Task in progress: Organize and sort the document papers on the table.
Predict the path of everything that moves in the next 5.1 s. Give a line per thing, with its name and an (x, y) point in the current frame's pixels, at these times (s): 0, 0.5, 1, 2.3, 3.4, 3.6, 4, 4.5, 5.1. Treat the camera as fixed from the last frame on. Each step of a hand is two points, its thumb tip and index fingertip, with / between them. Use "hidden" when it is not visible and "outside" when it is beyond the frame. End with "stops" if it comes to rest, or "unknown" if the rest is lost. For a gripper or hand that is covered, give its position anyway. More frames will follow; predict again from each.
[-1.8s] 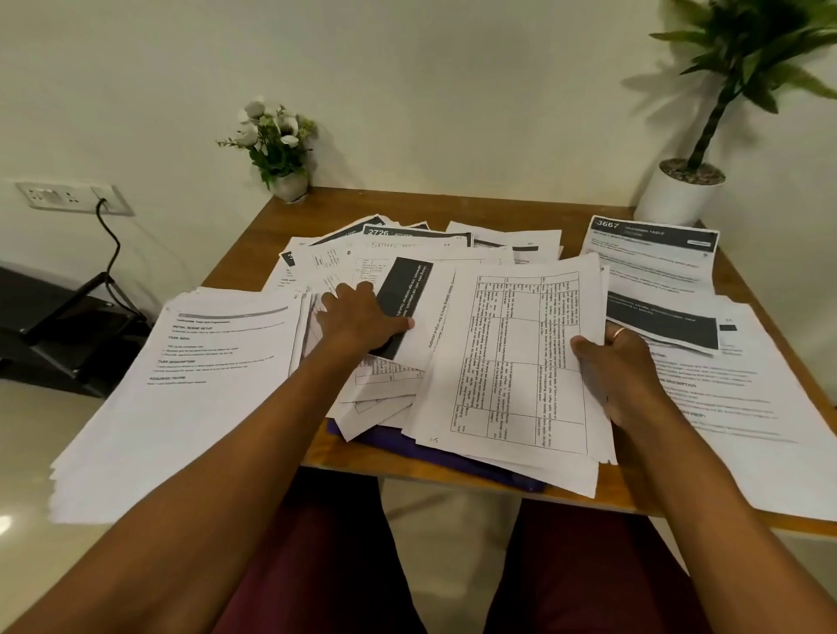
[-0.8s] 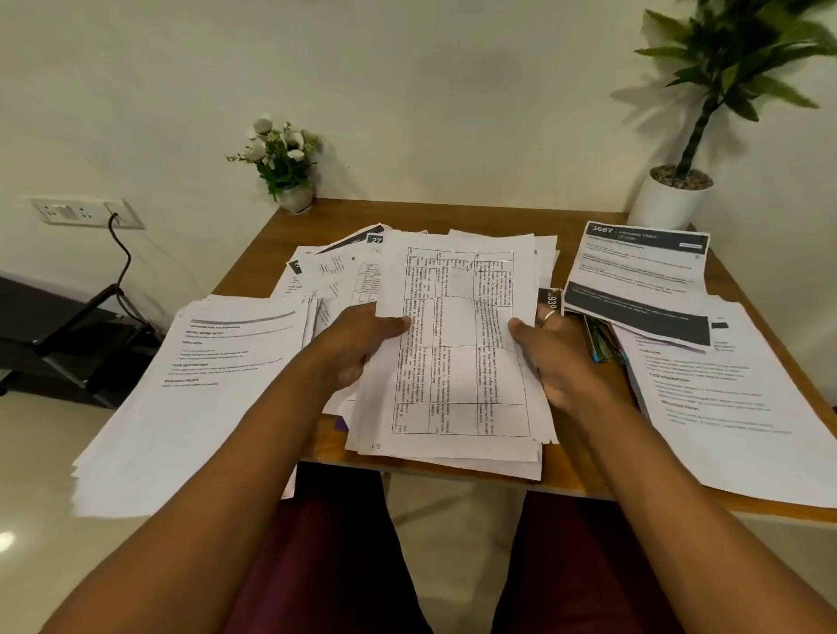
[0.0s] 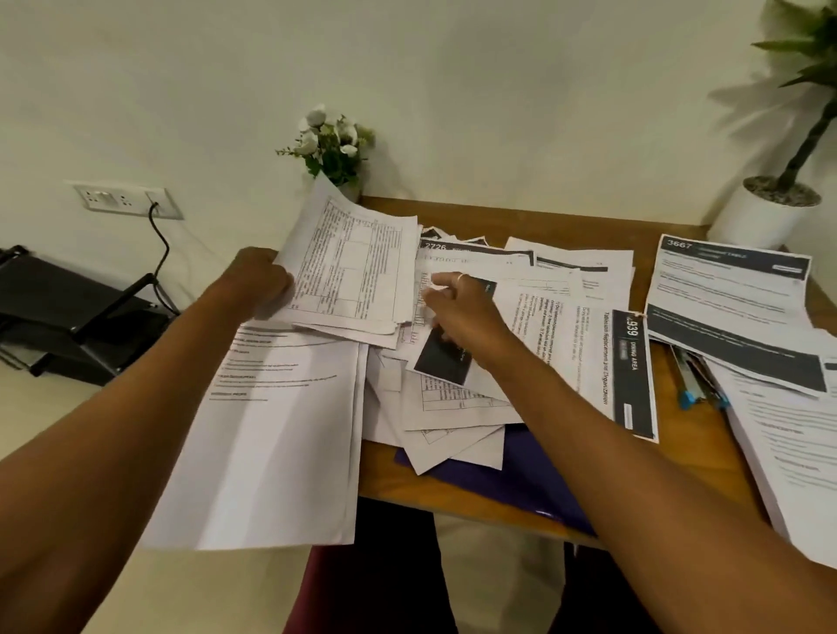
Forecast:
dark-banded sheet numbered 939: (534, 350) (532, 352) (563, 349) (715, 313) (720, 318) stops
sheet printed with a table: (451, 396) (451, 396) hidden (513, 313) (553, 287) (563, 238) (574, 284) (403, 300) (346, 281)
left hand: (281, 282)/(286, 282) (339, 291)/(318, 250) (500, 346)/(486, 301) (534, 362)/(528, 344) (507, 305)/(507, 306) (517, 267)/(518, 283) (497, 274)/(444, 247) (365, 295)/(363, 277) (279, 292)/(248, 274)
right hand: (425, 290)/(428, 281) (592, 349)/(646, 322) (640, 345)/(636, 333) (777, 347)/(798, 322) (655, 261)/(631, 271) (616, 266)/(625, 262) (594, 277)/(610, 246) (444, 308)/(479, 274) (404, 307)/(407, 295)

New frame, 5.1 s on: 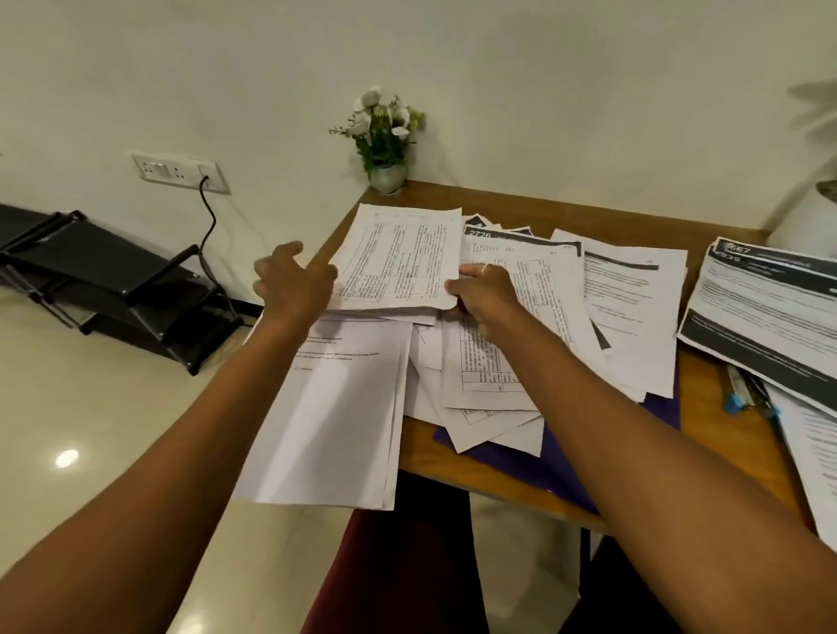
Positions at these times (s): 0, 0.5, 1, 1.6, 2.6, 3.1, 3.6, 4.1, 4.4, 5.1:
sheet printed with a table: (517, 320) (525, 329) (565, 342) (561, 309) (419, 269) (419, 269) (419, 269) (419, 269) hidden hidden
sheet printed with a table: hidden hidden hidden hidden (505, 306) (519, 306) (554, 287) (505, 243) (424, 248) (371, 258)
left hand: (330, 266)/(301, 247) (472, 348)/(452, 334) (488, 355)/(479, 315) (470, 303)/(472, 302) (421, 315)/(427, 309) (477, 360)/(450, 323) (483, 325)/(460, 315) (455, 293)/(448, 283) (372, 286)/(372, 283) (388, 314)/(351, 283)
right hand: (450, 291)/(452, 279) (540, 343)/(582, 311) (596, 327)/(602, 316) (585, 331)/(585, 312) (518, 312)/(512, 300) (576, 333)/(586, 299) (631, 308)/(621, 287) (574, 311)/(592, 282) (485, 310)/(495, 295) (490, 317)/(490, 294)

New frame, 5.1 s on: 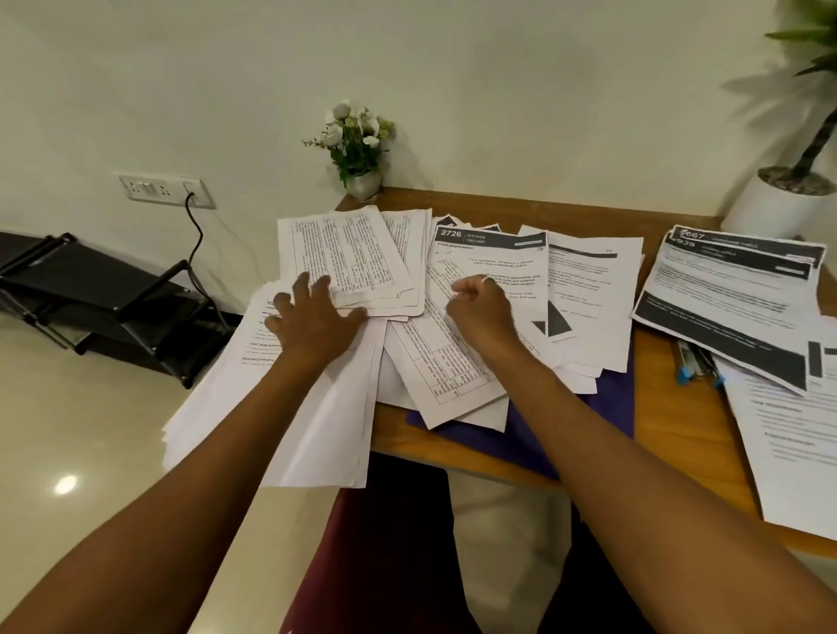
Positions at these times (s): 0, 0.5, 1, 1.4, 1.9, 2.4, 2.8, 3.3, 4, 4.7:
sheet printed with a table: (438, 346) (453, 339) (453, 339) (474, 315) (417, 246) (371, 273) (383, 270) (387, 271) (396, 281) (396, 281)
dark-banded sheet numbered 2726: (494, 277) (494, 277) (494, 277) (494, 277) (494, 277) (494, 277) (484, 292) (528, 269) (636, 351) (607, 408)
left hand: (362, 309)/(327, 283) (374, 321)/(347, 307) (326, 300)/(286, 294) (290, 289)/(294, 265) (314, 299)/(317, 286) (286, 293)/(294, 284) (396, 313)/(395, 298) (425, 340)/(419, 313) (484, 309)/(501, 325) (479, 341)/(446, 303)
right hand: (455, 307)/(455, 285) (485, 317)/(515, 288) (478, 330)/(503, 296) (531, 278)/(533, 270) (484, 261)/(486, 253) (421, 281)/(435, 261) (513, 305)/(537, 277) (561, 278)/(554, 273) (615, 318)/(616, 299) (552, 355)/(564, 339)

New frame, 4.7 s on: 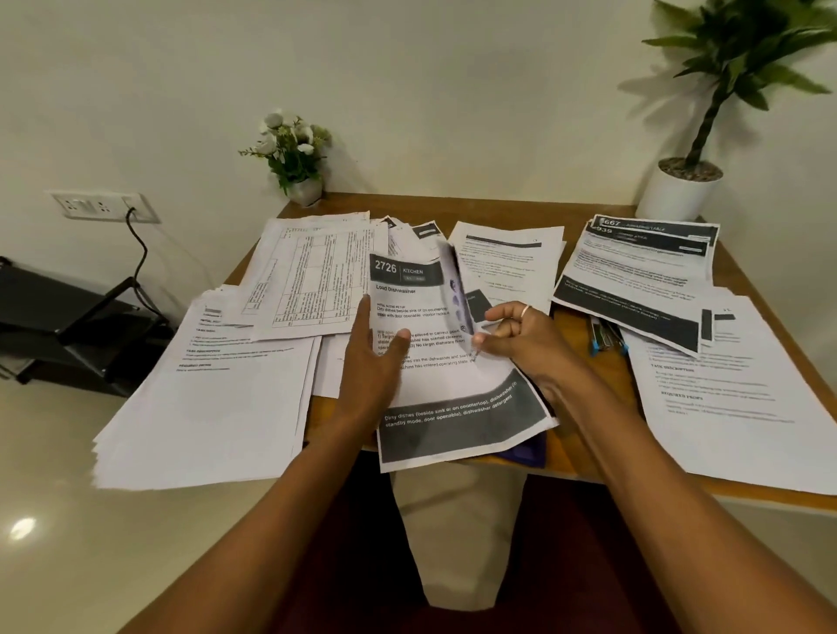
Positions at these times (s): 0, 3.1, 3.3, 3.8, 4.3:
dark-banded sheet numbered 2726: (442, 359) hidden hidden hidden (365, 345)
dark-banded sheet numbered 3644: hidden (417, 277) (417, 277) (418, 281) (483, 271)
right hand: (472, 338)/(483, 322) (384, 300)/(403, 272) (420, 292)/(438, 276) (456, 298)/(479, 268) (551, 298)/(546, 294)

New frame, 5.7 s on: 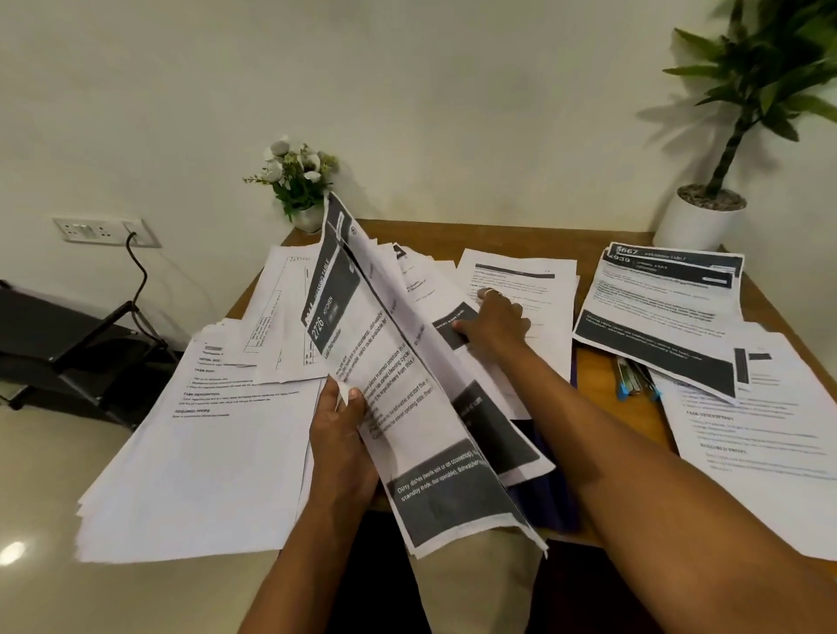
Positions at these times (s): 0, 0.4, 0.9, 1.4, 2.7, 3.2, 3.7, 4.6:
dark-banded sheet numbered 2726: (405, 399) (407, 394) (410, 385) (412, 378) (459, 394) (481, 414) (668, 298) (667, 320)
dark-banded sheet numbered 3644: (473, 392) (487, 395) (495, 386) (505, 383) hidden hidden hidden hidden
dark-banded numbered sheet: (432, 294) (459, 282) (513, 309) (549, 444) hidden hidden hidden hidden
left hand: (359, 390)/(356, 364) (358, 390)/(356, 365) (361, 390)/(359, 366) (362, 391)/(357, 364) (384, 389)/(380, 370) (397, 377)/(393, 376) (472, 397)/(424, 370) (451, 400)/(451, 361)
right hand: (454, 322)/(476, 300) (516, 282)/(511, 282) (602, 348)/(602, 338) (537, 376)/(562, 347) (534, 378)/(514, 362) (542, 375)/(529, 361) (728, 330)/(724, 296) (561, 358)/(577, 334)

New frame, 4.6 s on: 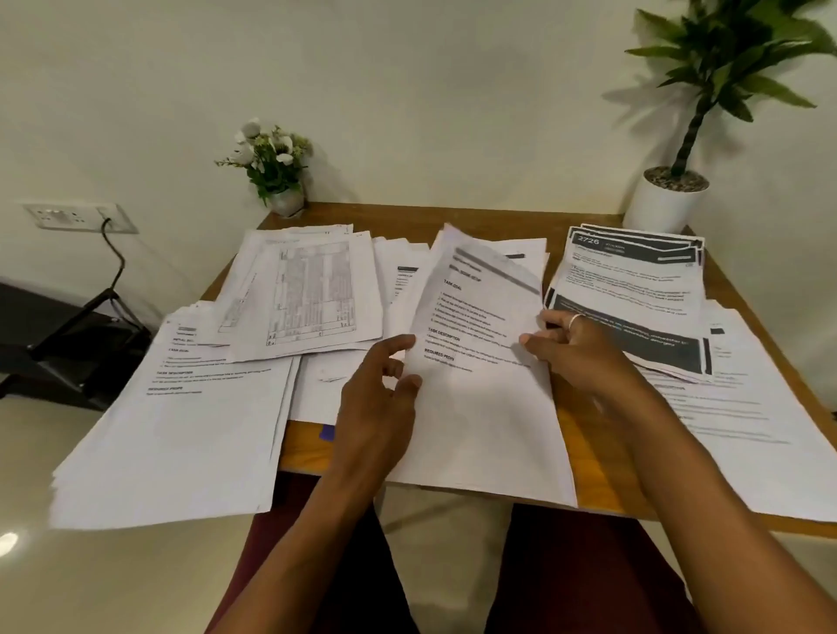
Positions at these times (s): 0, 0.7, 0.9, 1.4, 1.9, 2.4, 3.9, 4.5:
text sheet with thin grey header: (481, 366) (214, 410) (209, 419) (193, 413) stops
bunch of text sheets with thin dark headers: (521, 258) (521, 258) (521, 258) (466, 297) (477, 291) (446, 352) (617, 466) (779, 508)
left hand: (411, 373)/(410, 336) (95, 429)/(102, 399) (108, 440)/(109, 414) (274, 398)/(251, 363) (394, 355)/(396, 348) (390, 346)/(413, 341) (527, 435)/(547, 421) (664, 474)/(669, 458)
right hand: (519, 333)/(537, 310) (257, 401)/(255, 381) (289, 381)/(287, 371) (430, 359)/(442, 316) (478, 330)/(463, 321) (486, 425)/(468, 414) (677, 440)/(678, 396) (833, 495)/(809, 438)

